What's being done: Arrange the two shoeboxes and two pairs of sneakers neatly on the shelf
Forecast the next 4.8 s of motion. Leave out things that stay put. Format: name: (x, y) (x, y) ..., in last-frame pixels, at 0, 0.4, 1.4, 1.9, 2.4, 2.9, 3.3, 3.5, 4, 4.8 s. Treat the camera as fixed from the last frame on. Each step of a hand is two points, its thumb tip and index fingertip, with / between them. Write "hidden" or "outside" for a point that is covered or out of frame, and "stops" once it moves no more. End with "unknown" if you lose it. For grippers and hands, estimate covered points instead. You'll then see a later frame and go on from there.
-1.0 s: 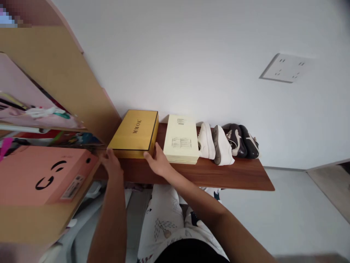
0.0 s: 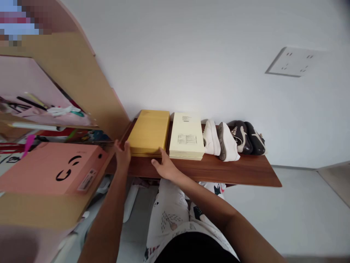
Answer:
left hand: (127, 142)/(121, 141) (123, 154)/(124, 151) (129, 137)/(127, 135) unknown
right hand: (152, 162)/(159, 149) (160, 171)/(159, 163) (149, 142)/(159, 136) (157, 139)/(168, 140) (157, 143)/(161, 141) (148, 137)/(156, 134) (139, 134)/(158, 128) (149, 135)/(162, 128) (156, 142)/(161, 133) (153, 140)/(160, 138)

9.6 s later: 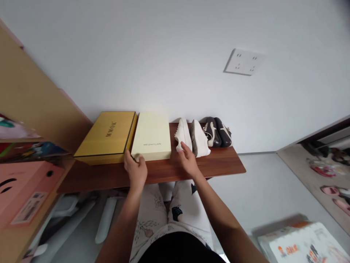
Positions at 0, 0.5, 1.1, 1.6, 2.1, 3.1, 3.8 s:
white sneaker: (183, 134) (182, 133) (182, 131) (177, 130) (178, 131) (178, 135) (178, 135)
white sneaker: (200, 140) (200, 139) (198, 134) (192, 134) stops
right hand: (179, 150)/(180, 142) (202, 155)/(206, 151) (199, 150)/(199, 144) (193, 147)/(192, 141) (193, 146)/(193, 141) unknown

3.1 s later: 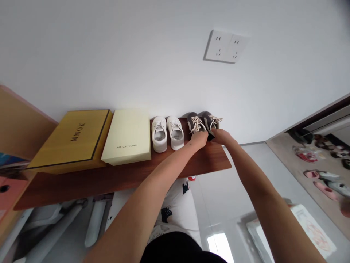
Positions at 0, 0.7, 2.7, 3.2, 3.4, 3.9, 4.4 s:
black sneaker with cream stripe: (196, 126) (193, 127) (193, 128) (192, 128) (196, 128) (195, 133) (195, 133)
left hand: (205, 141)/(205, 137) (202, 138)/(203, 135) (161, 150)/(153, 143) (205, 137)/(201, 133) (200, 134)/(195, 129) (116, 165)/(114, 165) (120, 166)/(105, 150)

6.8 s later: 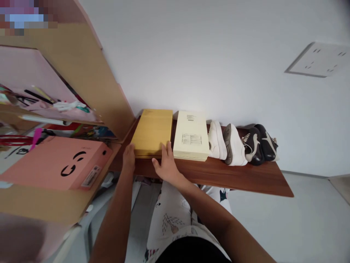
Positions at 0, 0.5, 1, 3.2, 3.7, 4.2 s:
yellow MMOK shoebox: (153, 132) (150, 126) (151, 126) (152, 127) (151, 126) (144, 125)
left hand: (131, 141)/(133, 141) (131, 135)/(131, 134) (127, 154)/(127, 151) (135, 131)/(137, 131) (132, 131)/(137, 131) (119, 129)/(121, 130)
right hand: (153, 157)/(161, 142) (155, 152)/(158, 136) (165, 177)/(164, 163) (157, 135)/(170, 136) (158, 135)/(169, 135) (153, 137)/(163, 132)

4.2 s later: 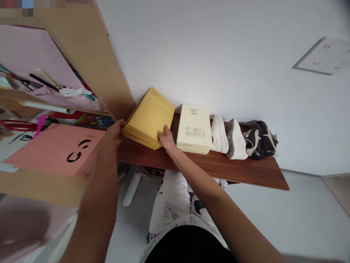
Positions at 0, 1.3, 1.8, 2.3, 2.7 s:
yellow MMOK shoebox: (149, 118) (158, 120) (149, 123) (151, 121) (152, 120)
left hand: (124, 120)/(125, 122) (142, 137)/(144, 137) (127, 130)/(126, 127) (130, 129)/(130, 126) (131, 126)/(131, 124)
right hand: (157, 130)/(166, 126) (170, 127)/(171, 119) (157, 133)/(161, 132) (158, 136)/(163, 133) (159, 133)/(166, 131)

